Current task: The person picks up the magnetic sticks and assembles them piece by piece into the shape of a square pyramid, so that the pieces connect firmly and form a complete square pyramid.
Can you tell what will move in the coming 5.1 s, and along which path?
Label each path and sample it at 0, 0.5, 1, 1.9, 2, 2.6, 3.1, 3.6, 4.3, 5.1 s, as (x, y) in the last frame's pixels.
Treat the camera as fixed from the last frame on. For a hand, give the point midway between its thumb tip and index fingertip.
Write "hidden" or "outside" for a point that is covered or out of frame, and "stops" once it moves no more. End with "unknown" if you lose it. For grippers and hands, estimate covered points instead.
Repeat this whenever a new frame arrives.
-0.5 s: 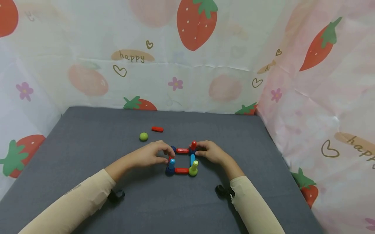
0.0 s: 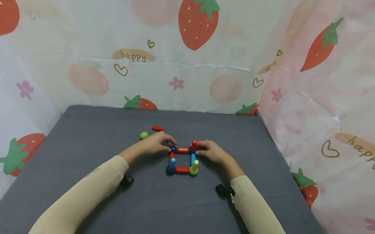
light blue magnetic stick: (173, 163) (173, 163) (174, 164) (180, 167) (183, 167) (191, 165) (196, 163) stops
red magnetic stick: (194, 144) (194, 144) (192, 143) (187, 140) (184, 139) (178, 139) (175, 141) stops
lime green magnetic stick: (196, 165) (196, 165) (197, 163) (199, 157) (199, 154) (198, 148) (196, 143) stops
left hand: (173, 145) (172, 146) (171, 147) (169, 151) (168, 154) (169, 158) (170, 163) (170, 161) (162, 128) (161, 128)
right hand: (190, 147) (190, 146) (195, 153) (194, 159) (195, 156) (193, 150) (191, 146) stops

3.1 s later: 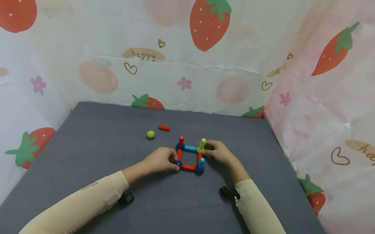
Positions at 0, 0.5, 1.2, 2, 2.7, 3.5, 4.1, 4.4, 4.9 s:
red magnetic stick: (164, 128) (164, 128) (165, 128) (166, 128) (167, 125) (172, 124) (175, 141) (178, 150) (182, 159)
left hand: (176, 162) (176, 161) (169, 128) (168, 128) (170, 127) (174, 126) (176, 141) (178, 149) (182, 158)

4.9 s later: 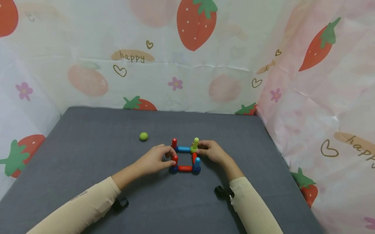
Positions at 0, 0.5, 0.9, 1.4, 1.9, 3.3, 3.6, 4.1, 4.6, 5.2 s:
light blue magnetic stick: (197, 162) (197, 162) (197, 162) (188, 163) (184, 161) (181, 160) (180, 158) (179, 157) (178, 157) (178, 161)
red magnetic stick: (175, 160) (175, 160) (175, 161) (166, 162) (161, 161) (163, 161) (166, 158) (166, 157) (166, 157) (166, 161)
square frame of magnetic sticks and balls: (185, 159) (185, 159) (185, 159) (176, 160) (171, 159) stops
red magnetic stick: (174, 142) (174, 142) (174, 142) (165, 144) (160, 143) stops
lime green magnetic stick: (196, 143) (196, 143) (196, 143) (187, 143) (182, 142) stops
left hand: (175, 158) (173, 158) (168, 148) (165, 143) (160, 143) (164, 158) (167, 155) (168, 155) (168, 154) (157, 147)
right hand: (191, 146) (191, 146) (191, 146) (184, 147) (180, 145) (179, 156) (177, 155) (177, 154) (176, 155) (183, 144)

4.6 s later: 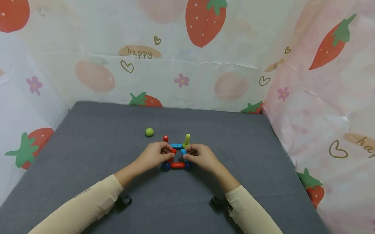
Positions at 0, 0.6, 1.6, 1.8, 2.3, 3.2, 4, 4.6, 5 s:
red magnetic stick: (166, 139) (166, 139) (170, 143) (171, 144) (171, 146) stops
lime green magnetic stick: (187, 139) (187, 139) (185, 142) (185, 143) (182, 146) stops
left hand: (173, 151) (163, 144) (170, 143) (172, 145) stops
right hand: (182, 152) (189, 142) (182, 139) (181, 141) (179, 144) (177, 146) (177, 146) (178, 146) (182, 148)

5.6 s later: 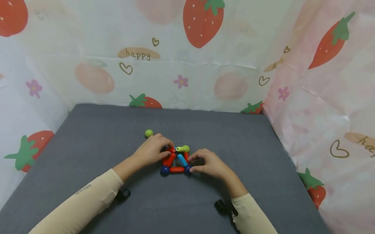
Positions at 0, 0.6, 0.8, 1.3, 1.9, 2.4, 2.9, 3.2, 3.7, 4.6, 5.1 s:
lime green magnetic ball: (149, 134) (149, 134) (149, 134) (149, 134) (149, 133) (149, 133) (155, 131) (163, 134) (173, 142) (176, 150) (176, 151)
left hand: (171, 149) (162, 137) (158, 133) (153, 130) (152, 132) (152, 132) (158, 131) (165, 134) (174, 142) (177, 149) (177, 150)

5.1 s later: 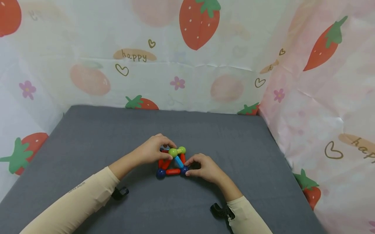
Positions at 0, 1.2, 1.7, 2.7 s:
red magnetic stick: (166, 164) (166, 164) (166, 164) (166, 156)
left hand: (174, 151) (165, 153) (159, 161) (160, 161)

